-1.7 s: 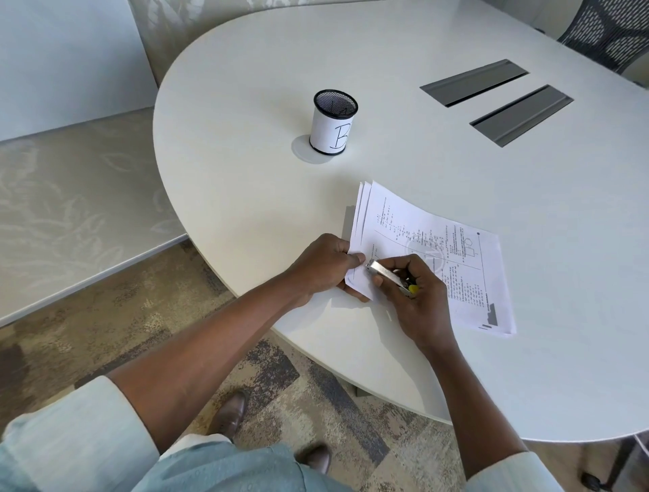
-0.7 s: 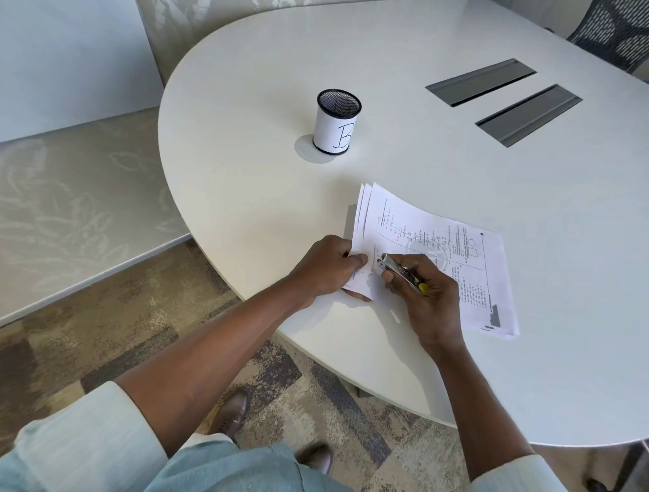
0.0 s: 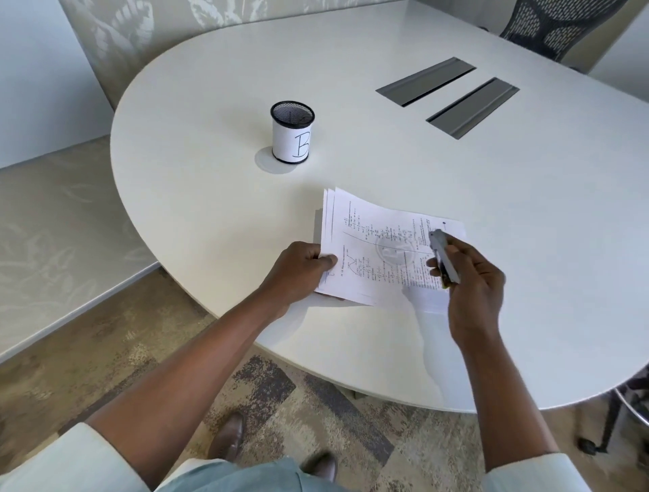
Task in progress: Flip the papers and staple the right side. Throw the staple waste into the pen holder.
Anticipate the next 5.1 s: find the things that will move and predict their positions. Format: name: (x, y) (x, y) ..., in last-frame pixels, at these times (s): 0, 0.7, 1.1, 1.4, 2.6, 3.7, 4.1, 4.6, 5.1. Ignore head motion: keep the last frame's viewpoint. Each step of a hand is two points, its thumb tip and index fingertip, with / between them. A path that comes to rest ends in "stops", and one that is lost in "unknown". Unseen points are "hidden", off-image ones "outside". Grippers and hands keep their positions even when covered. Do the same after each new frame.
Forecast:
stack of printed papers: (390, 254) (397, 252) (396, 250) (395, 249) (400, 252) (401, 257) (400, 255) (384, 267) (377, 261)
silver and yellow stapler: (444, 258) (513, 308) (508, 309) (508, 309) (511, 317) stops
small used staple: hidden hidden hidden hidden hidden (337, 299) (339, 292) (336, 144) hidden
left hand: (329, 258)/(335, 270) (338, 258)/(336, 271) (332, 255)/(334, 267) (333, 255)/(327, 269) (334, 263)/(311, 276) (336, 261)/(340, 269) (341, 255)/(325, 275) stops
right hand: (449, 252)/(440, 240) (504, 309)/(514, 298) (506, 306)/(516, 301) (496, 304)/(518, 296) (344, 272)/(345, 274) (348, 297)/(351, 297) (349, 290)/(352, 289) (341, 149)/(345, 151) (314, 110)/(308, 111)

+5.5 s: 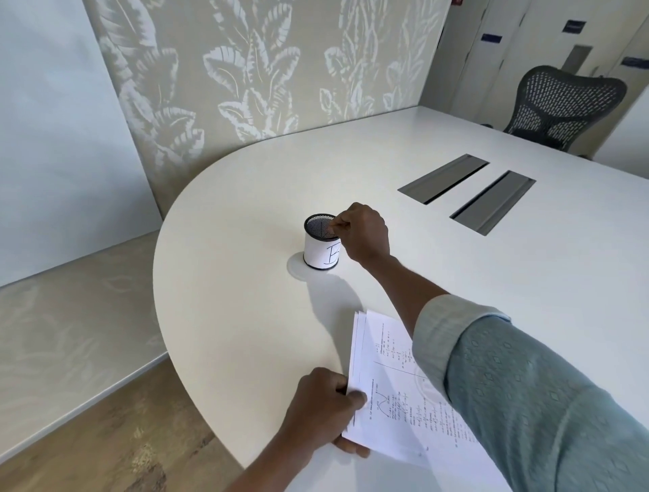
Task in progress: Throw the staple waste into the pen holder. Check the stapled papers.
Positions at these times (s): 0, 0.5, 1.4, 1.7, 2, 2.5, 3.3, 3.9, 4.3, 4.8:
stack of printed papers: (421, 396) (426, 398) (439, 342) (465, 296) (477, 281) (465, 323) (474, 316) stops
left hand: (355, 397)/(358, 411) (351, 396)/(354, 409) (384, 278)/(372, 285) (427, 254)/(403, 228) (420, 292)/(414, 262) (421, 337)/(428, 316) (422, 339)/(427, 321) (416, 351)/(425, 333) (412, 352)/(420, 333) (411, 351)/(415, 331)
right hand: (337, 226)/(333, 226) (351, 268)/(362, 255) (471, 328)/(483, 323) (516, 307)/(520, 305) (538, 312)/(542, 296) (486, 363)/(497, 354) (478, 366)/(490, 351) (463, 382)/(477, 368) (462, 380)/(474, 367) (469, 379)/(476, 362)

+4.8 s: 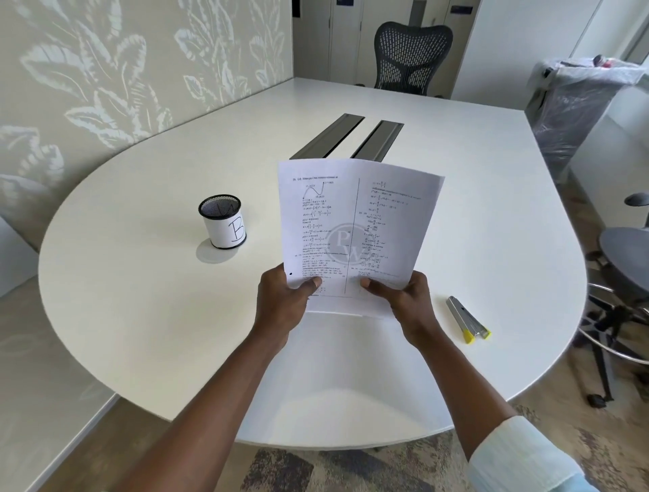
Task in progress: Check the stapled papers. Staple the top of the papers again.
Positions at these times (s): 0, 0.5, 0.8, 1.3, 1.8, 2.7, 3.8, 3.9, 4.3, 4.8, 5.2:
stack of printed papers: (352, 236) (348, 276) (344, 297) (333, 310) stops
silver and yellow stapler: (467, 320) (467, 320) (467, 320) (467, 320) (467, 320) (369, 212) (297, 220) (296, 222) (293, 223) (291, 223) (343, 207)
left hand: (318, 281)/(316, 264) (312, 279)/(312, 277) (303, 253)/(296, 267) (288, 274)/(279, 292) stops
right hand: (363, 284)/(367, 270) (373, 285)/(377, 283) (370, 309)/(372, 308) (411, 295)/(413, 294) (447, 309)/(476, 299) (370, 219)/(360, 212) (298, 239)/(297, 221) (295, 241)/(295, 223) (293, 240)/(293, 227) (292, 240)/(292, 222) (341, 211)/(343, 203)

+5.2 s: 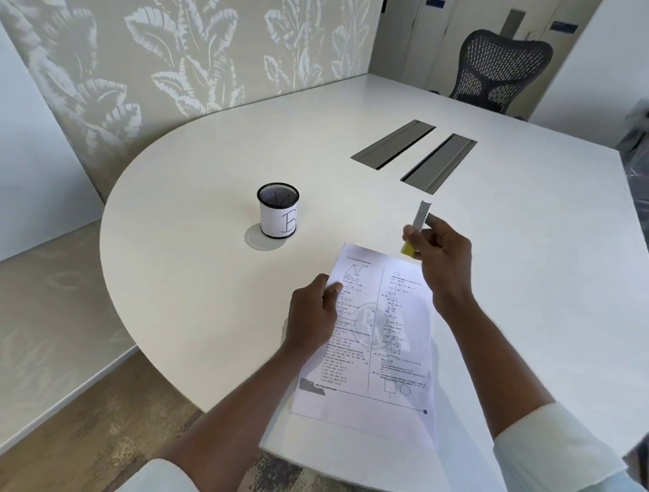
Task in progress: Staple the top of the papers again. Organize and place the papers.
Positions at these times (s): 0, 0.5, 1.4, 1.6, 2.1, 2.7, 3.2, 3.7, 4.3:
stack of printed papers: (373, 335) (372, 334) (373, 333) (373, 334) (375, 328) (382, 322) (375, 327) stops
silver and yellow stapler: (416, 228) (505, 322) (505, 348) (507, 350) (519, 360) stops
left hand: (333, 286)/(321, 301) (335, 287)/(320, 303) (336, 288)/(321, 304) (336, 287)/(322, 304) (337, 282)/(320, 300) (344, 274)/(334, 284) (338, 280)/(328, 269) (347, 297)/(336, 281) (352, 299)/(331, 266)
right hand: (407, 229)/(410, 221) (498, 325)/(505, 326) (497, 354)/(507, 359) (492, 350)/(512, 350) (447, 316)/(457, 304) (437, 305)/(439, 289) (431, 311)/(428, 305) (425, 310)/(423, 301) (426, 304)/(439, 292)

